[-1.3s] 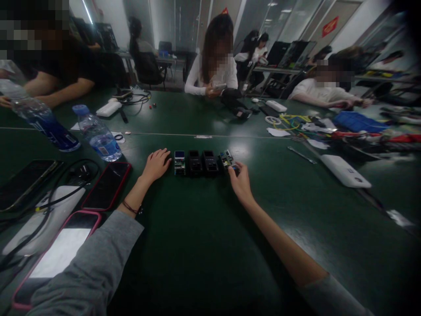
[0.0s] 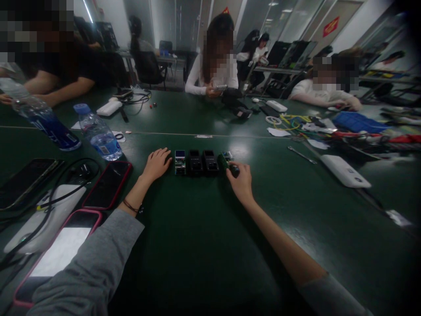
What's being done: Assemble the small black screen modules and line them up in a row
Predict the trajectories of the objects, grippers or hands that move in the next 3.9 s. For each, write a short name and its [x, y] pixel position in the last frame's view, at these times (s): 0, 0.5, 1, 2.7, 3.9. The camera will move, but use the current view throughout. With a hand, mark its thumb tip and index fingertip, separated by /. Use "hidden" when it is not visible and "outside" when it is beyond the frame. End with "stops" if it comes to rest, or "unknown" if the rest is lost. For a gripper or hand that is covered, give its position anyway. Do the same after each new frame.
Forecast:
green circuit board with small screen: [228, 162] [228, 163] [226, 160] [372, 236] [372, 236]
black module casing: [210, 162] [210, 162] [210, 162] [210, 162] [282, 181]
right hand: [228, 168]/[230, 163] [227, 171]/[227, 163] [226, 173]/[220, 164] [300, 180]/[308, 165] [278, 184]/[289, 174]

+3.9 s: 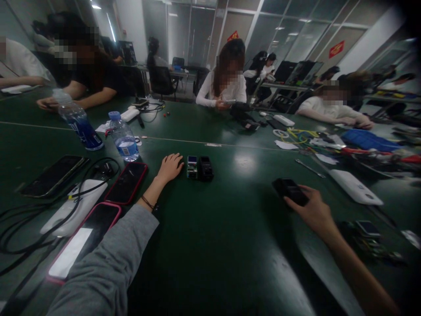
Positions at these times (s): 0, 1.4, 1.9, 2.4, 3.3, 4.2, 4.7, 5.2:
black module casing: [291, 192] hidden hidden [352, 232] [189, 201] stops

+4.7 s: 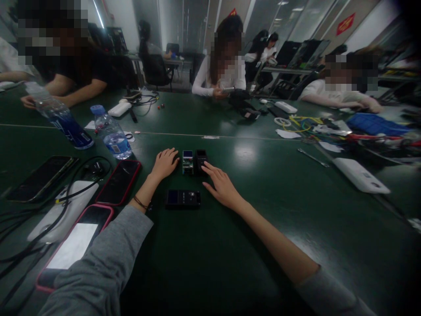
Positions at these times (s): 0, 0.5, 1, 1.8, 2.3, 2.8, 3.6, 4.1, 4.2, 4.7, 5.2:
black module casing: [202, 162] [209, 167] [212, 165] [220, 164] [260, 183] [350, 226] stops
right hand: [205, 183]/[201, 166] [206, 179]/[211, 167] [220, 169]/[217, 160] [217, 169]/[225, 159] unknown

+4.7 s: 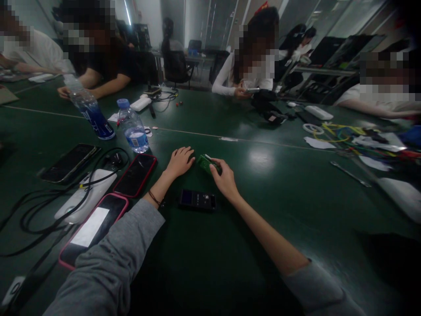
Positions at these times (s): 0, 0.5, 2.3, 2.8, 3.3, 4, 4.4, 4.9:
black module casing: [395, 257] [395, 257] [395, 257] hidden hidden [215, 170] [218, 169] [219, 168]
green circuit board with small screen: [209, 164] [210, 164] hidden hidden hidden [217, 167] stops

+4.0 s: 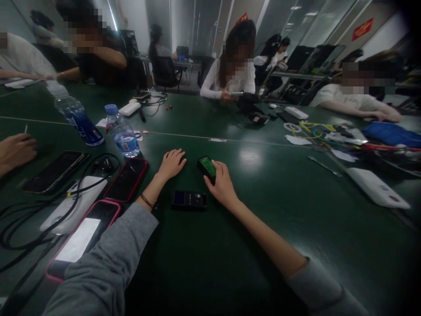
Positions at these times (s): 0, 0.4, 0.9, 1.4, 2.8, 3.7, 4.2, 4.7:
right hand: [206, 176]/[210, 160] [206, 175]/[213, 162] [207, 173]/[212, 163] [207, 173]/[211, 162] [207, 179]/[206, 163] [208, 175]/[208, 163] [214, 174]/[211, 163] [205, 178]/[201, 167]

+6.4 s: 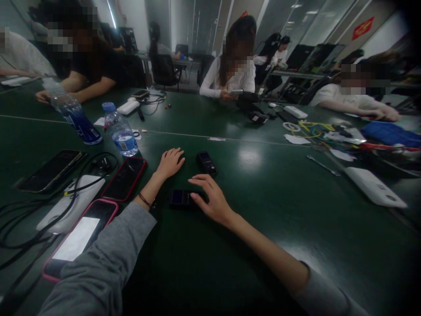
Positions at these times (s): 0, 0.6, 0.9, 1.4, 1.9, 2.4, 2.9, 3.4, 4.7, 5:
black module casing: [187, 199] [232, 201] [239, 169] [214, 164] [211, 166] stops
right hand: [193, 192]/[189, 180] [234, 210]/[231, 189] [238, 176]/[242, 162] [218, 164]/[216, 154] [208, 174]/[211, 160] [205, 177]/[211, 159] stops

